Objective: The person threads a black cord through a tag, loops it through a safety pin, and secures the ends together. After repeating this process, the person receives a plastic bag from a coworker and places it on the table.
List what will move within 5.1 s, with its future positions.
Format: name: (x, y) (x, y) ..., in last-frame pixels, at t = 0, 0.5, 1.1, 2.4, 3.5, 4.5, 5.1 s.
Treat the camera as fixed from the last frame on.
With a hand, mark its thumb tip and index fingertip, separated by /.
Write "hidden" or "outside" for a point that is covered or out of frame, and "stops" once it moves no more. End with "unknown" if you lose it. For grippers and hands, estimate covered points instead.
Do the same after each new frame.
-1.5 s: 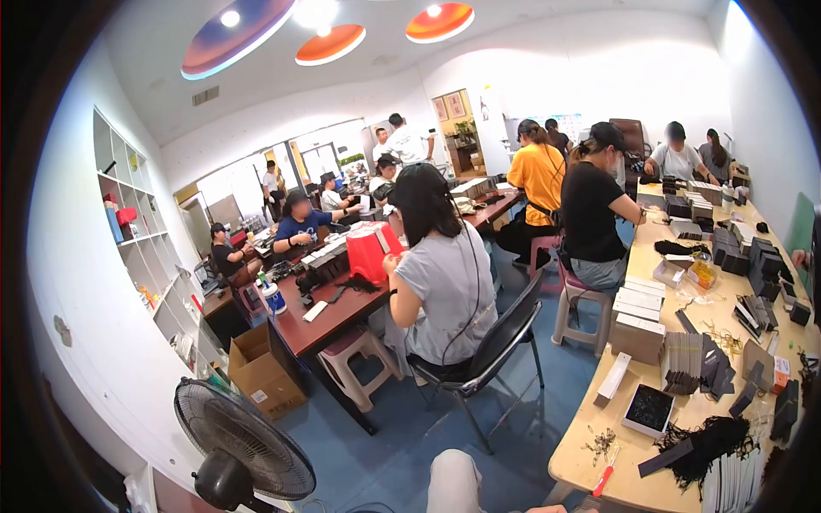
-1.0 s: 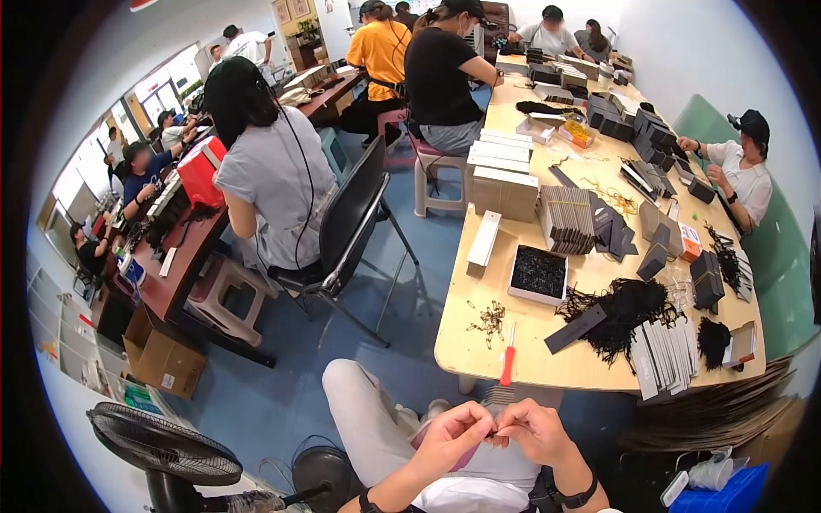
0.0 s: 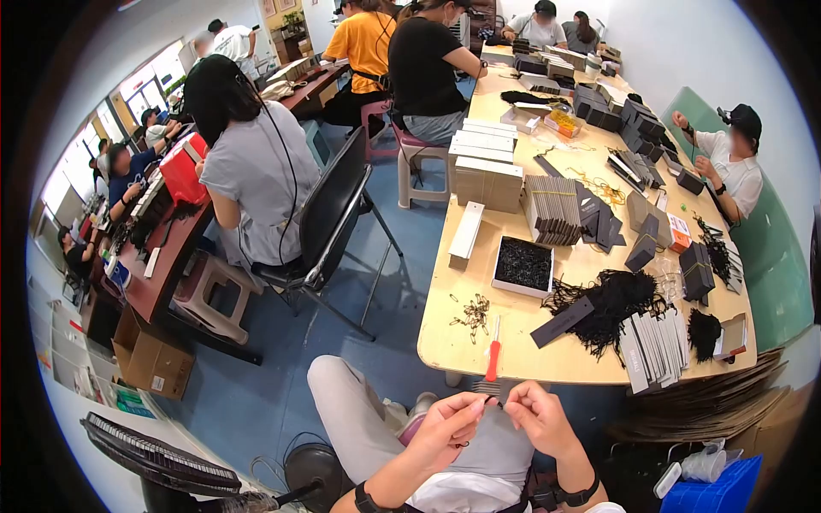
black cord: (491, 400) (496, 422) (482, 411) (489, 404) (496, 414) (496, 422) (514, 406)
left hand: (478, 408)/(490, 407) (489, 423)/(493, 422) (485, 416)/(488, 410) (477, 406)/(482, 405) (483, 412)/(488, 412) (469, 424)/(470, 415) (481, 409)/(481, 403)
right hand: (510, 405)/(512, 404) (503, 416)/(505, 412) (500, 418)/(499, 407) (502, 410)/(492, 396) (488, 422)/(484, 398) (524, 426)/(526, 426) (549, 405)/(547, 411)

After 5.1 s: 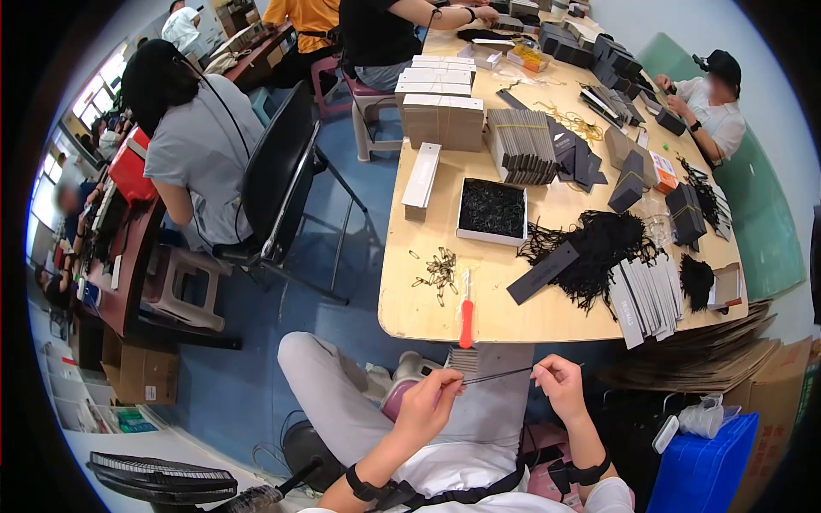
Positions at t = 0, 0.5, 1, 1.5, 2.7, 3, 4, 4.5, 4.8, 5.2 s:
black cord: (496, 374) (474, 388) (473, 393) (473, 394) (444, 387) (436, 384) hidden hidden hidden hidden
black and white hang tag: hidden hidden (474, 381) (470, 381) (491, 439) (487, 420) (640, 308) (636, 316) stops
left hand: (458, 382)/(457, 377) (450, 381)/(454, 373) (457, 389)/(453, 382) (463, 388)/(456, 383) (482, 424)/(485, 398) (418, 356)/(406, 341) (552, 375)/(566, 361) (485, 371)/(496, 359) (427, 330)/(430, 311) (410, 291)/(405, 282)
right hand: (535, 369)/(534, 376) (490, 400)/(487, 402) (484, 404)/(481, 405) (485, 406)/(481, 404) (458, 444)/(452, 419) (481, 439)/(477, 435) (635, 336)/(643, 318) (629, 316)/(642, 300) (575, 292)/(576, 276) (556, 304)/(553, 300)

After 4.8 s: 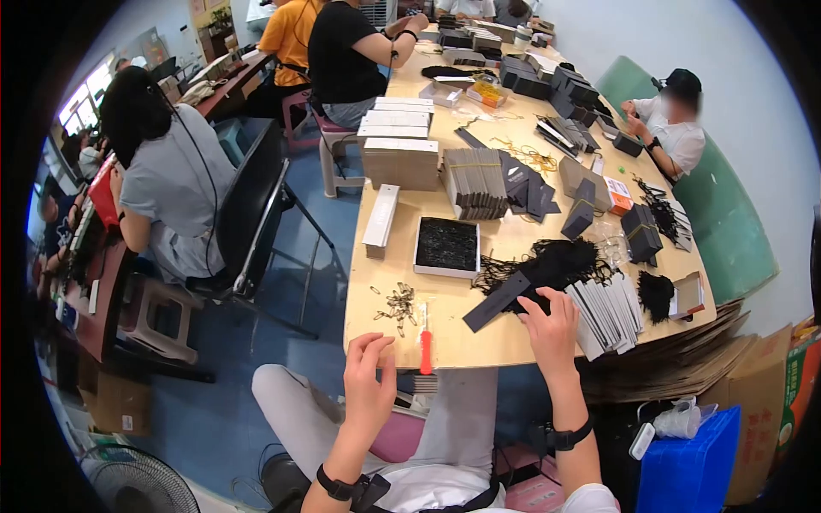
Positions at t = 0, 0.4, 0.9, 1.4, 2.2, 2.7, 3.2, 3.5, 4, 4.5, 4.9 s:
black cord: hidden (519, 316) (481, 346) (481, 338) (476, 345) (476, 360) (454, 411) (445, 423) (460, 428) (460, 438) (470, 441)
small black safety pin: hidden (379, 314) (404, 337) (435, 364) (438, 376) (418, 388) (458, 422) hidden hidden hidden hidden
left hand: (389, 358)/(390, 341) (372, 323)/(367, 315) (381, 323)/(376, 320) (426, 365)/(422, 352) (432, 387)/(429, 375) (415, 394)/(413, 389) (447, 412)/(451, 407) (434, 414)/(438, 412) (459, 465)/(462, 462) (450, 438)/(452, 433) (467, 448)/(467, 441)
right hand: (527, 317)/(527, 302) (508, 329)/(505, 325) (435, 393)/(425, 386) (446, 366)/(446, 346) (447, 373)/(448, 372) (535, 337)/(518, 330) (461, 407)/(466, 400) (473, 449)/(473, 444) (464, 411)/(456, 411) (467, 458)/(474, 441) (467, 463)/(477, 442)

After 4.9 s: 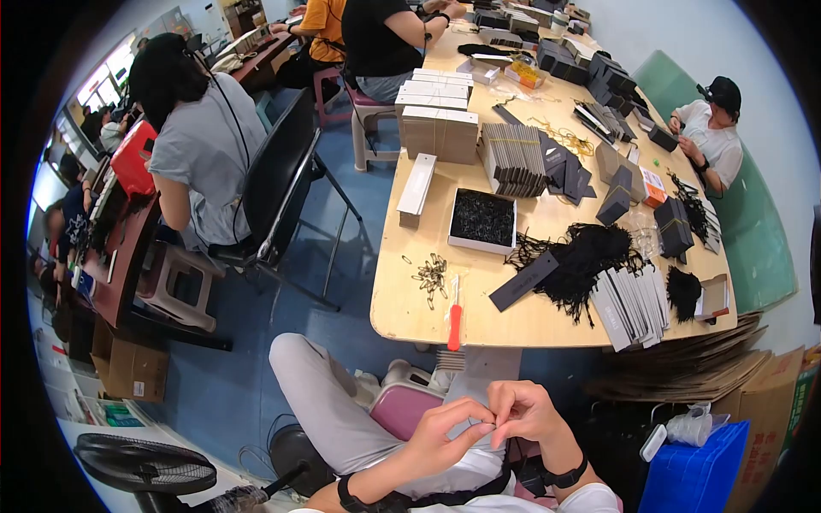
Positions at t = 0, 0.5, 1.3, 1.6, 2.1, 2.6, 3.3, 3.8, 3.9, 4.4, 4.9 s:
black cord: (494, 423) (492, 429) (478, 410) (474, 401) (467, 415) (461, 414) (455, 403) (454, 399) (453, 400) (455, 385) (459, 388)
small black safety pin: hidden hidden (489, 417) (479, 409) hidden hidden hidden hidden hidden hidden (460, 396)
left hand: (490, 430)/(490, 423) (485, 437)/(491, 431) (473, 415)/(475, 404) (465, 410)/(472, 405) (469, 420)/(472, 413) (455, 414)/(466, 412) (464, 409)/(463, 402) (458, 399)/(454, 392) (456, 398)/(452, 392) (447, 387)/(455, 384) (450, 389)/(454, 384)
right hand: (489, 446)/(502, 425) (491, 443)/(497, 423) (498, 407)/(502, 404) (484, 407)/(491, 402) (478, 411)/(479, 407) (469, 413)/(477, 403) (471, 406)/(474, 397) (470, 398)/(477, 391) (469, 397)/(475, 391) (467, 388)/(465, 379) (471, 392)/(468, 381)

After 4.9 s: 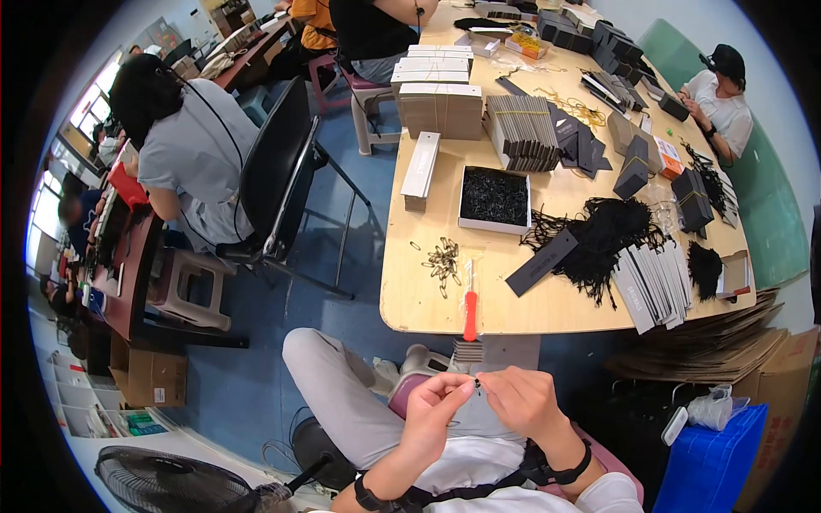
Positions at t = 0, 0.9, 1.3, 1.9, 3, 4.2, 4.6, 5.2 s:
black cord: (477, 383) (475, 406) (488, 399) (500, 362) (483, 392) (474, 419) (449, 410) (554, 332)
black and white hang tag: hidden hidden hidden hidden (466, 372) (486, 423) (496, 428) (611, 340)
left hand: (468, 385)/(472, 379) (469, 398)/(460, 384) (463, 402)/(465, 390) (459, 375)/(460, 362) (467, 386)/(459, 382) (484, 432)/(475, 411) (433, 395)/(416, 384) (517, 356)/(512, 345)
right hand: (490, 387)/(486, 376) (488, 407)/(487, 400) (513, 405)/(515, 401) (536, 361)/(538, 362) (497, 402)/(495, 400) (480, 434)/(471, 414) (481, 445)/(469, 412) (618, 357)/(620, 348)

